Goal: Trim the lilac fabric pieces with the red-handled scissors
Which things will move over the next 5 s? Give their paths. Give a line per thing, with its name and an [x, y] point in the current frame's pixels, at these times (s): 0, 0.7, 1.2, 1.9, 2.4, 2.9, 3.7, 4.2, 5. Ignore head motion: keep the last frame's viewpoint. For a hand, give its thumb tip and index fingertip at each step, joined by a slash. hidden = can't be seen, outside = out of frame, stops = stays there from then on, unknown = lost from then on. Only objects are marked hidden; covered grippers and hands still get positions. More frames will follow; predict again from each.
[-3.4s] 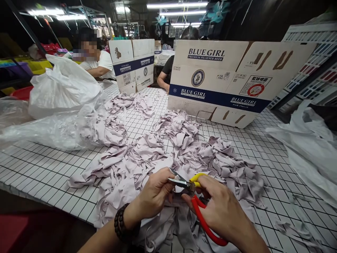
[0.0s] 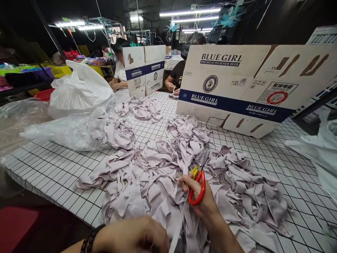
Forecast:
red and yellow handled scissors: [199, 179] [228, 222] [212, 234] [196, 190] [206, 193] [213, 200] [225, 213] [214, 212] [214, 217]
lilac fabric piece: [182, 186] [197, 182] [193, 184] [182, 208] [189, 206] [193, 196] [200, 199] [199, 201] [197, 204]
right hand: [183, 175]/[188, 179] [203, 220]/[211, 222] [206, 230]/[208, 229] [201, 195]/[207, 196] [188, 197]/[193, 186] unknown

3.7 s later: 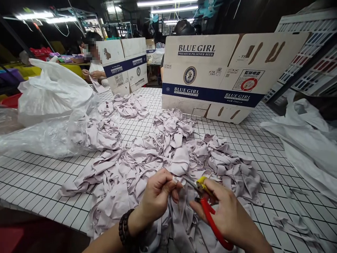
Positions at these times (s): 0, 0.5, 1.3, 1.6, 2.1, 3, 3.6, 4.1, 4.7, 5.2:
red and yellow handled scissors: [203, 195] [194, 196] [194, 200] [193, 199] [198, 179] [205, 148] [156, 181] [187, 181] [177, 210] [156, 190]
lilac fabric piece: [178, 186] [177, 188] [176, 191] [175, 191] [177, 190] [149, 181] [139, 178] [151, 172] [145, 176] [141, 174]
left hand: [176, 180]/[181, 190] [176, 181]/[176, 194] [173, 182]/[173, 198] [173, 182]/[172, 199] [168, 182]/[171, 194] unknown
right hand: [192, 201]/[203, 200] [187, 200]/[196, 201] [186, 200]/[200, 208] [186, 200]/[202, 210] [183, 184]/[187, 176] [185, 167]/[192, 161] [151, 188]/[160, 182] [173, 193]/[177, 186] [161, 215]/[168, 215] [143, 198]/[146, 191]

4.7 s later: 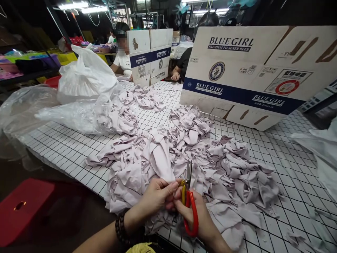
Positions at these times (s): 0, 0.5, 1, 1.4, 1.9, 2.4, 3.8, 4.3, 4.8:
red and yellow handled scissors: [188, 196] [170, 175] [169, 165] [184, 178] [182, 180] [183, 182] [189, 158] [194, 162] [198, 165]
lilac fabric piece: [161, 160] [157, 157] [155, 152] [156, 152] [155, 150] [155, 152] [156, 176] [137, 76] [142, 88]
left hand: [179, 181]/[183, 189] [163, 178]/[167, 191] [156, 167]/[159, 177] [163, 169]/[166, 179] [164, 171]/[165, 181] [166, 171]/[167, 182] [161, 184]/[166, 180] [143, 86]/[141, 86] [162, 137]/[162, 140]
right hand: [173, 196]/[178, 199] [158, 178]/[161, 174] [155, 172]/[163, 170] [176, 187]/[188, 183] [174, 187]/[185, 183] [173, 188]/[189, 188] [172, 166]/[179, 166] unknown

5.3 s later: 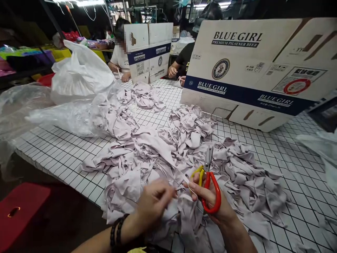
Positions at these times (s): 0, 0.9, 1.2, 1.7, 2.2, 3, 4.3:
red and yellow handled scissors: [206, 179] [187, 173] [184, 172] [195, 186] [192, 187] [194, 190] hidden
lilac fabric piece: [161, 151] [159, 153] [157, 150] [156, 150] [157, 151] [157, 152] [177, 159]
left hand: [179, 191]/[179, 200] [173, 180]/[176, 190] [172, 176]/[176, 185] [173, 173]/[176, 184] [174, 176]/[174, 186] [173, 176]/[177, 188] [151, 132]/[146, 140]
right hand: [190, 183]/[193, 180] [170, 175]/[176, 173] [167, 175]/[174, 173] [184, 192]/[199, 192] [184, 193]/[198, 193] [186, 193]/[203, 198] unknown

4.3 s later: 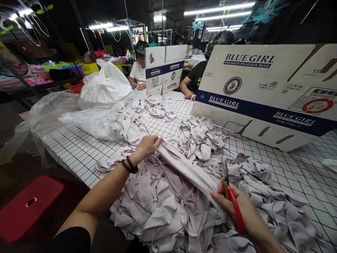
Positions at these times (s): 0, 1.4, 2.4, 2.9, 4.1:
red and yellow handled scissors: hidden [192, 189] [206, 198] [204, 200] [216, 195]
lilac fabric piece: [187, 169] [179, 171] [191, 180] [194, 178] [195, 182]
left hand: [163, 140]/[158, 147] [183, 185]/[179, 191] [188, 181]/[189, 190] [190, 186]/[187, 195] [189, 184]/[191, 195]

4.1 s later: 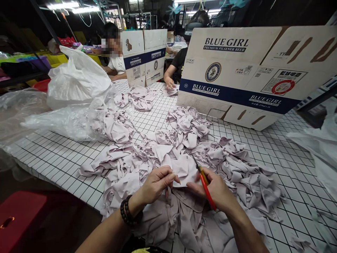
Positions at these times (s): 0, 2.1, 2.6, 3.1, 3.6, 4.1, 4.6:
red and yellow handled scissors: [203, 179] hidden hidden [195, 185] [196, 178] [169, 124] [176, 148]
lilac fabric piece: hidden hidden hidden [150, 148] [152, 140] [155, 122] [159, 153]

